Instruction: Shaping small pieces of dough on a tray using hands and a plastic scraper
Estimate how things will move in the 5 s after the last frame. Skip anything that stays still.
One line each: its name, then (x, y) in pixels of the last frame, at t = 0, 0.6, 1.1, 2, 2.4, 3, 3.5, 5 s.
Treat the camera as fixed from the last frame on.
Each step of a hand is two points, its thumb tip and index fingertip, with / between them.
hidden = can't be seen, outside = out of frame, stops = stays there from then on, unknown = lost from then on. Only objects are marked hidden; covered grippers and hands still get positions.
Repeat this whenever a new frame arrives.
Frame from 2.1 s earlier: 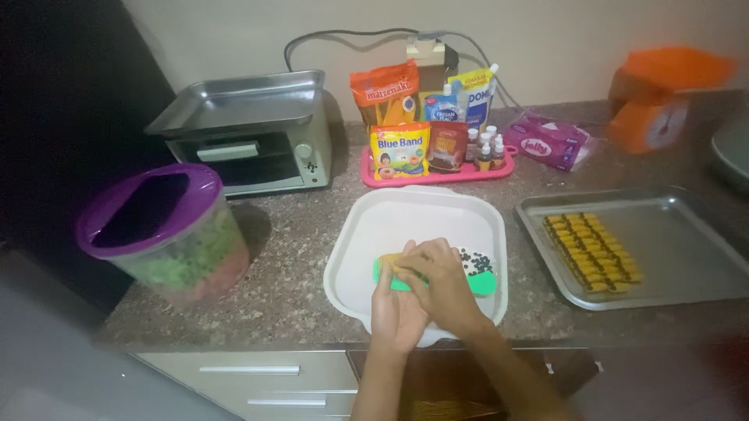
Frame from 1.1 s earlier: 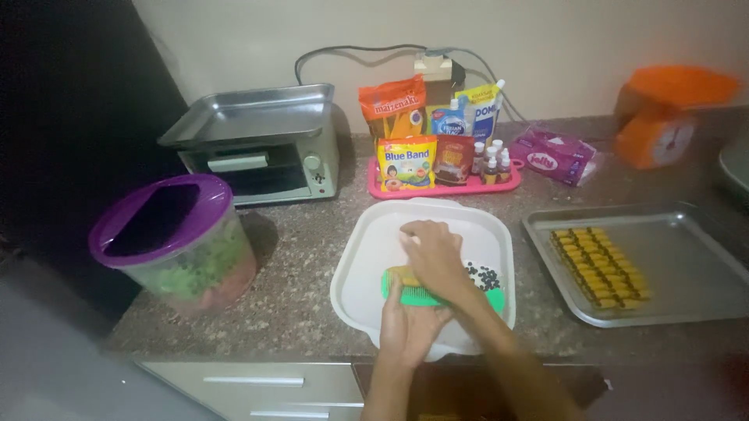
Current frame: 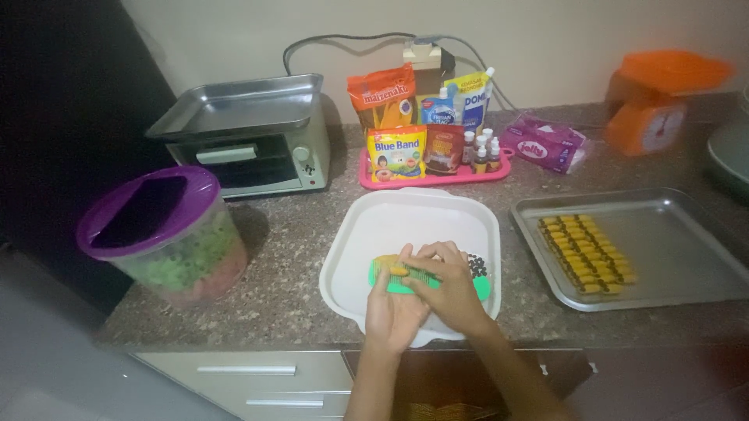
green plastic comb: (427, 282) (424, 274) (425, 265) (417, 268) (427, 275) (434, 280) (436, 281) (415, 271)
left hand: (386, 265)/(409, 247) (380, 260)/(399, 240) (378, 261)/(395, 239) (375, 261)/(387, 248) (391, 264)/(406, 243) (395, 263)/(415, 244) (397, 263)/(416, 244) (378, 262)/(386, 251)
right hand: (405, 281)/(401, 261) (457, 274)/(448, 265) (481, 297)/(477, 295) (470, 268)/(476, 277) (449, 275)/(453, 272) (404, 274)/(401, 274) (405, 271)/(414, 272) (487, 248)/(485, 251)

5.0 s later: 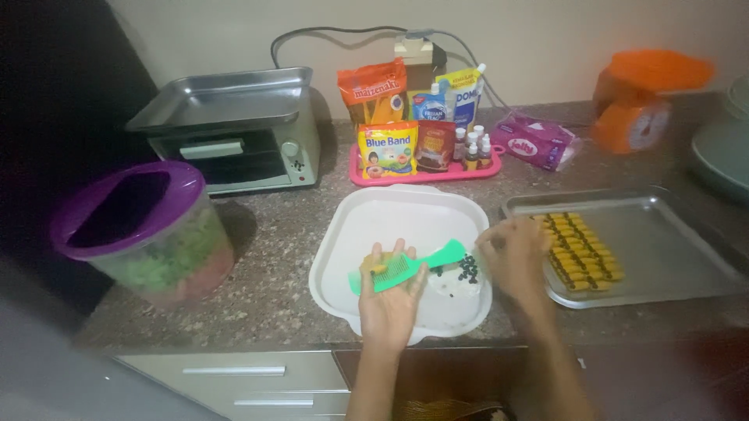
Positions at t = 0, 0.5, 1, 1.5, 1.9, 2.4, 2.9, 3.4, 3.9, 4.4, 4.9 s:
green plastic comb: (407, 268) (424, 276) (426, 277) (427, 276) (426, 277) (426, 276) (427, 277) (427, 277) (430, 273) (512, 279) (561, 292)
small yellow dough piece: (378, 268) (393, 266) (395, 265) (396, 264) (395, 265) (397, 267) (397, 267) (400, 268) (470, 252) (634, 263) (626, 277)
left hand: (370, 259)/(378, 247) (382, 263)/(400, 251) (385, 260)/(404, 253) (382, 261)/(412, 250) (383, 261)/(416, 250) (382, 262)/(409, 250) (383, 263)/(404, 254) (383, 261)/(400, 243) (389, 255)/(416, 241) (469, 246)/(499, 239) (524, 250)/(552, 250)
right hand: (479, 244)/(477, 247) (395, 260)/(393, 263) (392, 260)/(392, 268) (394, 264)/(384, 269) (393, 265)/(385, 269) (396, 250)/(398, 261) (386, 267)/(384, 270) (398, 269)/(394, 262) (475, 253)/(473, 248) (636, 265)/(638, 257) (643, 277)/(630, 273)

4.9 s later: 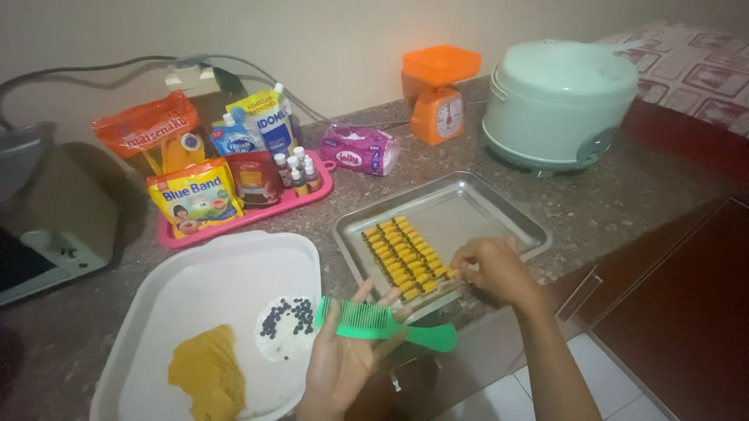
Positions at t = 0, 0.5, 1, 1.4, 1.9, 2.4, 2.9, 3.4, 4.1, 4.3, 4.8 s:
green plastic comb: (384, 326) (385, 326) (379, 327) (226, 334) (189, 345) (190, 357) (188, 355) (191, 360) (205, 363) (205, 361) (195, 359)
left hand: (334, 297)/(372, 279) (335, 296)/(372, 279) (325, 299)/(364, 280) (145, 345)/(194, 300) (116, 379)/(148, 331) (114, 388)/(155, 339) (113, 384)/(150, 338) (114, 395)/(151, 345) (129, 376)/(170, 336) (132, 381)/(166, 338) (124, 397)/(152, 348)
right hand: (464, 271)/(453, 270) (463, 274)/(455, 281) (456, 276)/(454, 275) (341, 324)/(338, 327) (221, 358)/(222, 360) (249, 342)/(237, 346) (258, 331)/(235, 331) (256, 359)/(234, 366) outside/(188, 417) outside (263, 333)/(230, 340)

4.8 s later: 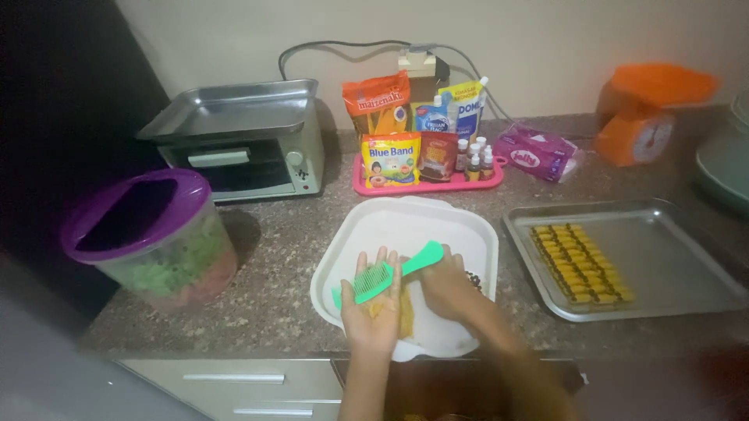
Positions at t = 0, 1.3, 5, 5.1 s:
green plastic comb: (389, 274) (391, 278) (473, 323) (474, 319)
left hand: (342, 279)/(362, 254) (347, 275)/(366, 255) (405, 298)/(427, 258) (405, 298)/(447, 265)
right hand: (435, 277)/(406, 274) (395, 333)/(378, 308) (415, 275)/(410, 231) (418, 274)/(413, 230)

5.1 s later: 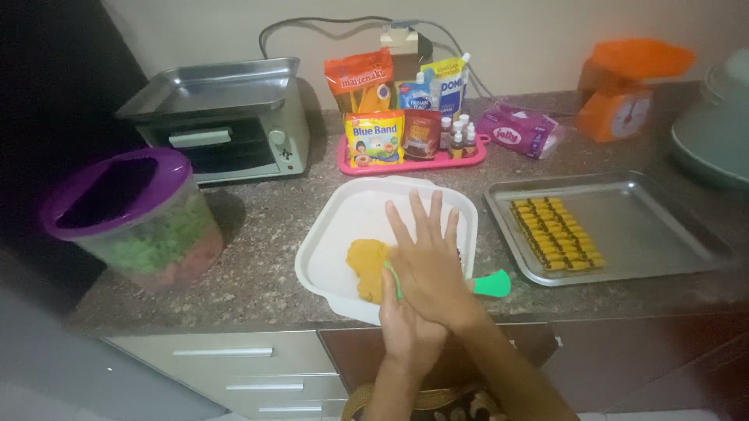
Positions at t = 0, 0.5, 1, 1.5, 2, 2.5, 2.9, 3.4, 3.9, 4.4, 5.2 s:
green plastic comb: (448, 283) (445, 288) (416, 277) (438, 286) (433, 283) (419, 264) (415, 253) (394, 244) (391, 247) (394, 248) (399, 257)
small yellow dough piece: hidden (415, 277) (387, 270) (396, 270) (404, 270) (390, 252) (390, 239) (367, 240) (366, 244) (369, 243) (378, 244)
left hand: (382, 265)/(423, 233) (401, 266)/(430, 249) (369, 260)/(391, 235) (389, 267)/(416, 248) (388, 260)/(421, 247) (379, 244)/(399, 226) (374, 233)/(395, 218) (351, 237)/(367, 219) (352, 239)/(367, 223) (357, 236)/(372, 220) (368, 238)/(385, 226)
right hand: (395, 242)/(390, 199) (413, 219)/(402, 185) (388, 275)/(384, 267) (393, 254)/(383, 238) (397, 219)/(390, 217) (398, 258)/(395, 252) (401, 245)/(399, 236) (449, 263)/(447, 262) (446, 267)/(444, 266) (437, 257)/(438, 258) (374, 241)/(376, 242)

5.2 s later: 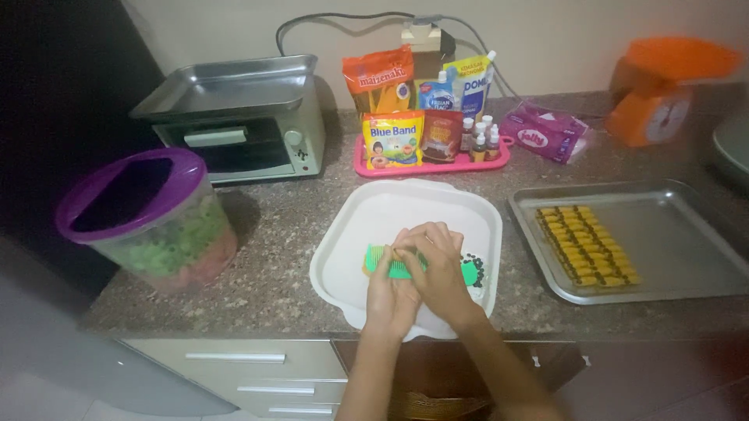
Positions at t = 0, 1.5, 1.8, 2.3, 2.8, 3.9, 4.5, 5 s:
green plastic comb: (419, 268) (404, 253) (405, 253) (403, 252) (405, 253) (407, 255) (406, 257) (412, 258)
small yellow dough piece: (398, 255) (379, 253) stops
left hand: (387, 247)/(405, 235) (361, 252)/(376, 230) (361, 253)/(375, 232) (361, 252)/(375, 233) (362, 252)/(376, 232) (365, 251)/(379, 232) (364, 253)/(380, 234) (371, 253)/(385, 235)
right hand: (396, 253)/(397, 254) (451, 266)/(441, 267) (459, 271)/(443, 266) (453, 270)/(442, 272) (449, 269)/(441, 268) (451, 271)/(454, 262) (399, 266)/(400, 265) (385, 257)/(380, 257)

